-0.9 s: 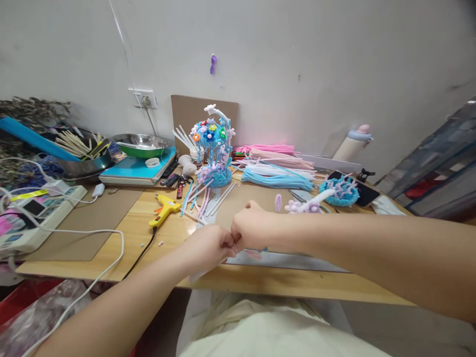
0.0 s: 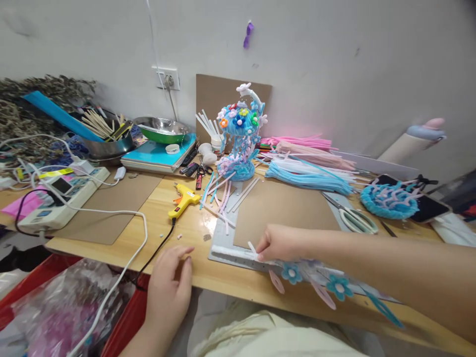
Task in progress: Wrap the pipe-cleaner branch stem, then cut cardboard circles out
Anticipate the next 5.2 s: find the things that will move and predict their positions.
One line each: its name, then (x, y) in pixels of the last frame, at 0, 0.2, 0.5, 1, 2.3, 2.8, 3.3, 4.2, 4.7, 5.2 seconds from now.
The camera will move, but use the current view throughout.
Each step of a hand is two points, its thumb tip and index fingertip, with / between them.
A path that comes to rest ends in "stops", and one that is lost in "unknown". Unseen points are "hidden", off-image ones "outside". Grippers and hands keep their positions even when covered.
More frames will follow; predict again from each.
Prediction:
white pipe-cleaner branch with flowers: (309, 268) (307, 272) (307, 275) (307, 273) (356, 190) (345, 206) (333, 193) (320, 176) (332, 182) (331, 190)
scissors with red and yellow handles: (388, 230) (388, 230) (388, 230) (388, 230) (388, 230) (388, 230) (388, 230) (388, 230) (430, 258) (434, 266)
left hand: (188, 260)/(191, 250) (203, 270)/(212, 252) (210, 273)/(218, 253) (220, 271)/(226, 252) (315, 239)/(302, 246) (346, 242)/(334, 242) (325, 226)/(323, 231) (344, 214)/(328, 220) (349, 207)/(331, 213) (346, 211)/(325, 215)

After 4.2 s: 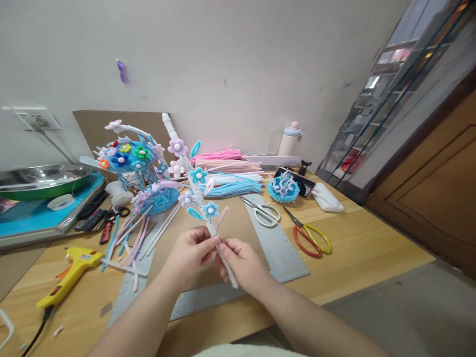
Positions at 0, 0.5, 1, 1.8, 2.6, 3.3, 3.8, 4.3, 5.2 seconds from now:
white pipe-cleaner branch with flowers: (201, 204) (206, 209) (209, 216) (215, 231) (221, 236) (220, 238) (218, 237) stops
scissors with red and yellow handles: (306, 234) (307, 237) (297, 251) (265, 301) (268, 294) (270, 293) (269, 291) (264, 291) (254, 290)
left hand: (222, 236)/(214, 246) (220, 230)/(212, 239) (220, 234)/(208, 243) (224, 253)/(211, 262) (229, 268)/(214, 273) (230, 273)/(213, 277) (232, 273)/(214, 278) (231, 272)/(214, 279) (230, 269)/(213, 276)
right hand: (223, 238)/(220, 249) (310, 241)/(310, 239) unknown

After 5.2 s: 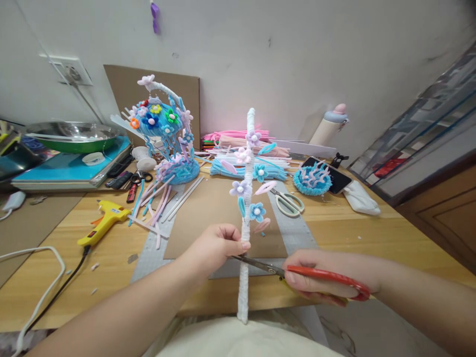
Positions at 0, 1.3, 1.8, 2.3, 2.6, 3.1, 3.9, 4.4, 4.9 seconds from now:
white pipe-cleaner branch with flowers: (247, 210) (231, 203) (226, 194) (225, 181) (229, 189) (223, 186) (198, 186) (219, 194) (217, 179)
scissors with red and yellow handles: (299, 274) (321, 270) (349, 240) stops
left hand: (258, 247)/(238, 250) (238, 234)/(222, 238) (236, 226)/(224, 232) (236, 213)/(228, 228) (236, 220)/(229, 228) (237, 225)/(232, 232) (236, 230)/(235, 231) (238, 235)/(234, 241) (230, 225)/(227, 236)
right hand: (286, 280)/(311, 293) (312, 279)/(327, 275) (318, 228)/(315, 225) (233, 220)/(232, 237) (238, 225)/(236, 239) (232, 228)/(228, 248) (230, 236)/(236, 264) (240, 246)/(244, 264) (231, 225)/(230, 243)

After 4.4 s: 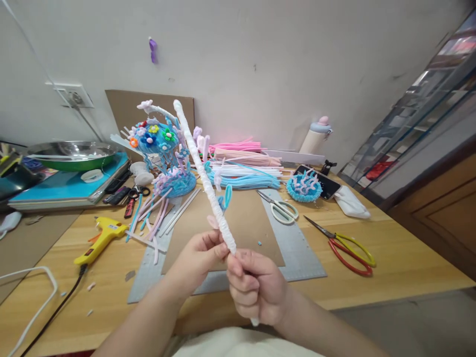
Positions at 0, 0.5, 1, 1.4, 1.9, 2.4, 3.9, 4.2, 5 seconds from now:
white pipe-cleaner branch with flowers: (214, 206) (212, 192) (198, 172) (197, 183) (196, 175) (218, 184) (218, 188) (219, 187) (227, 196)
left hand: (233, 246)/(230, 251) (226, 236)/(223, 247) (220, 216)/(218, 218) (219, 217)/(214, 222) (221, 216)/(222, 220) (225, 216)/(227, 220) (227, 220)/(228, 221) (226, 221)/(227, 224) (232, 226)/(231, 231)
right hand: (235, 256)/(239, 274) (227, 236)/(226, 254) (222, 218)/(223, 233) (218, 218)/(219, 232) (221, 222)/(221, 236) (227, 203)/(228, 204) (229, 205)/(231, 209) (234, 206)/(232, 208) (237, 196)/(240, 193)

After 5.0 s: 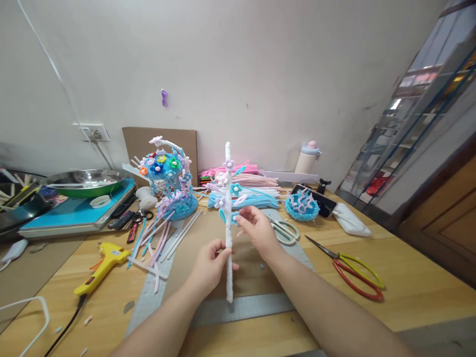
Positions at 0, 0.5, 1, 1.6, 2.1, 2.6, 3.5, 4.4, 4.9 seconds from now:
white pipe-cleaner branch with flowers: (228, 218) (228, 214) (206, 206) (207, 206) (202, 207) (198, 210) (186, 219) (182, 220) (178, 221)
left hand: (234, 247)/(234, 253) (231, 250)/(233, 255) (221, 239)/(222, 244) (221, 239)/(225, 245) (204, 225)/(202, 227) (194, 221)/(190, 218) (165, 212)/(166, 213) (158, 211)/(158, 215) (140, 215)/(149, 199)
right hand: (238, 217)/(240, 214) (223, 226)/(220, 227) (226, 234)/(228, 247) (219, 238)/(221, 254) (217, 244)/(214, 255) (214, 248)/(212, 262) (207, 257)/(207, 271) (205, 259)/(205, 274) (205, 260)/(205, 274)

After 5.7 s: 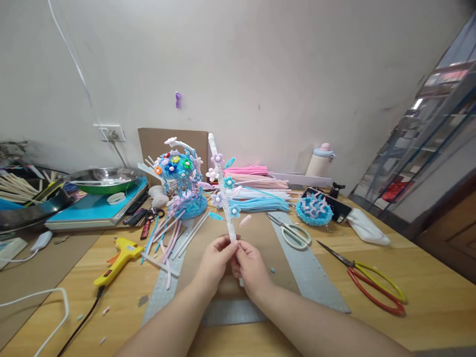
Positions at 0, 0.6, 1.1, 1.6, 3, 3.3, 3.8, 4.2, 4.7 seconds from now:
white pipe-cleaner branch with flowers: (225, 205) (226, 206) (225, 208) (221, 208) (241, 214) (239, 216) (234, 209) (222, 199) (211, 202)
left hand: (240, 241)/(240, 240) (236, 241)/(238, 242) (236, 241)/(236, 244) (233, 239)/(231, 243) (239, 242)/(240, 245) (240, 242)/(242, 244) (236, 238)/(237, 243) (223, 229)/(222, 237) (215, 225)/(216, 232)
right hand: (233, 241)/(233, 254) (233, 240)/(234, 253) (230, 242)/(231, 254) (228, 245)/(227, 252) (237, 236)/(232, 240) (237, 237)/(234, 244) (234, 238)/(230, 245) (257, 199)/(254, 200) (241, 187)/(240, 184)

